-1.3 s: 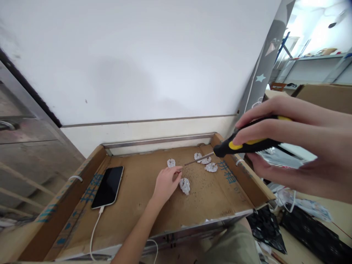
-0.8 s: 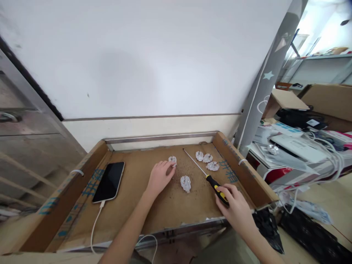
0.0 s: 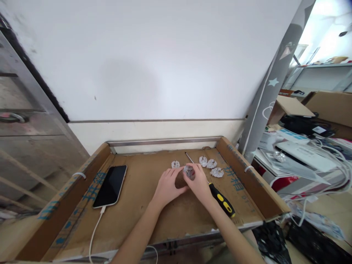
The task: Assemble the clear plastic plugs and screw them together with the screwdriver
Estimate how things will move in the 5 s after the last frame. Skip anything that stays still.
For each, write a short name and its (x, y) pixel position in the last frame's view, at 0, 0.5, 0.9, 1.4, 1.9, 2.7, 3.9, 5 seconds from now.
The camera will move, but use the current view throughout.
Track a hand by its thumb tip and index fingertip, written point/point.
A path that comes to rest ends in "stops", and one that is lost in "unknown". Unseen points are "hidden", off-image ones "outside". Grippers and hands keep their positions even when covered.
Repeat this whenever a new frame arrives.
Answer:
white plug base: (189, 172) (186, 176) (184, 174) (181, 175) (180, 172) (178, 170) (180, 173) (179, 180)
clear plastic plug cover: (190, 172) (188, 176) (187, 175) (190, 174) (194, 173) (195, 175) (197, 186) (197, 186)
left hand: (185, 185)/(183, 169) (182, 184)/(184, 170) (182, 184)/(183, 170) (184, 185)/(180, 170) (182, 182)/(178, 167) (181, 179)/(177, 163) (184, 181)/(179, 167) (180, 175)/(179, 168)
right hand: (185, 172)/(187, 165) (184, 177)/(185, 169) (184, 177)/(184, 170) (187, 174)/(188, 167) (190, 173)/(193, 167) (191, 172)/(192, 171) (214, 198)/(215, 188) (223, 202)/(225, 196)

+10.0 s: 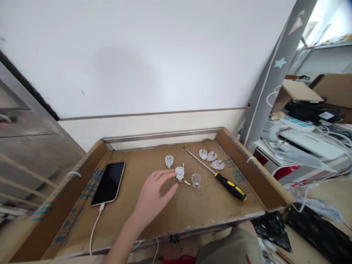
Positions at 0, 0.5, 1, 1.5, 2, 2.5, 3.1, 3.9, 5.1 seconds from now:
black and yellow screwdriver: (216, 175) (216, 175) (218, 177) (240, 162) (246, 179) (244, 176) (240, 172) (238, 169) (226, 155)
left hand: (170, 191)/(173, 181) (181, 178)/(180, 171) (199, 186)/(199, 186) (195, 184)/(196, 185) stops

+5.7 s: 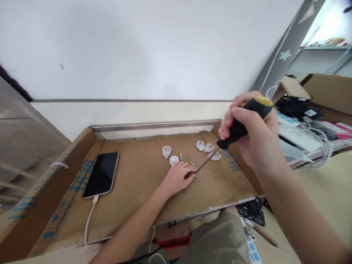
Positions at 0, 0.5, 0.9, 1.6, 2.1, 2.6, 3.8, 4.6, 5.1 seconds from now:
right hand: (232, 108)/(233, 110) (235, 121)/(230, 115) (234, 110)/(229, 104) (233, 125)/(221, 112) (242, 103)/(237, 102) (236, 129)/(223, 116) (238, 138)/(227, 131) unknown

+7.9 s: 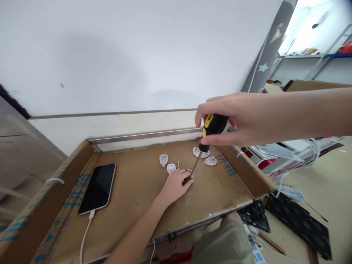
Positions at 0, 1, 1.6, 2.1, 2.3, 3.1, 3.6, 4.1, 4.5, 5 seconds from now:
black and yellow screwdriver: (204, 146) (205, 145) (207, 147) (211, 143) (214, 141) (222, 138) (210, 175) (207, 175) stops
left hand: (193, 180)/(192, 181) (193, 180)/(192, 181) (193, 180)/(192, 181) (193, 180)/(192, 181) (193, 181)/(192, 181) (175, 162)/(176, 161) (181, 171)/(183, 171) (174, 167)/(176, 166) (180, 172)/(180, 171) (179, 173)/(180, 172)
right hand: (210, 138)/(201, 130) (215, 138)/(198, 130) (220, 140)/(199, 130) (228, 136)/(213, 131) unknown

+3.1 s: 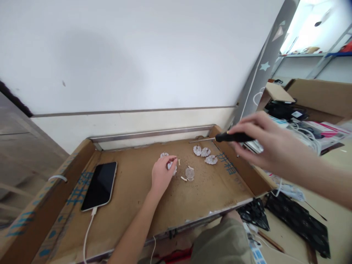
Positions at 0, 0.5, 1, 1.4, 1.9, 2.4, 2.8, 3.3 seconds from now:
black and yellow screwdriver: (222, 137) (210, 173) (207, 173) stops
left hand: (176, 161)/(176, 160) (181, 169)/(183, 169) (175, 166)/(176, 164) (180, 171)/(181, 169) (179, 172)/(180, 171) (180, 170)/(180, 171) stops
right hand: (235, 158)/(233, 150) (217, 188)/(216, 179) (211, 180)/(212, 176) stops

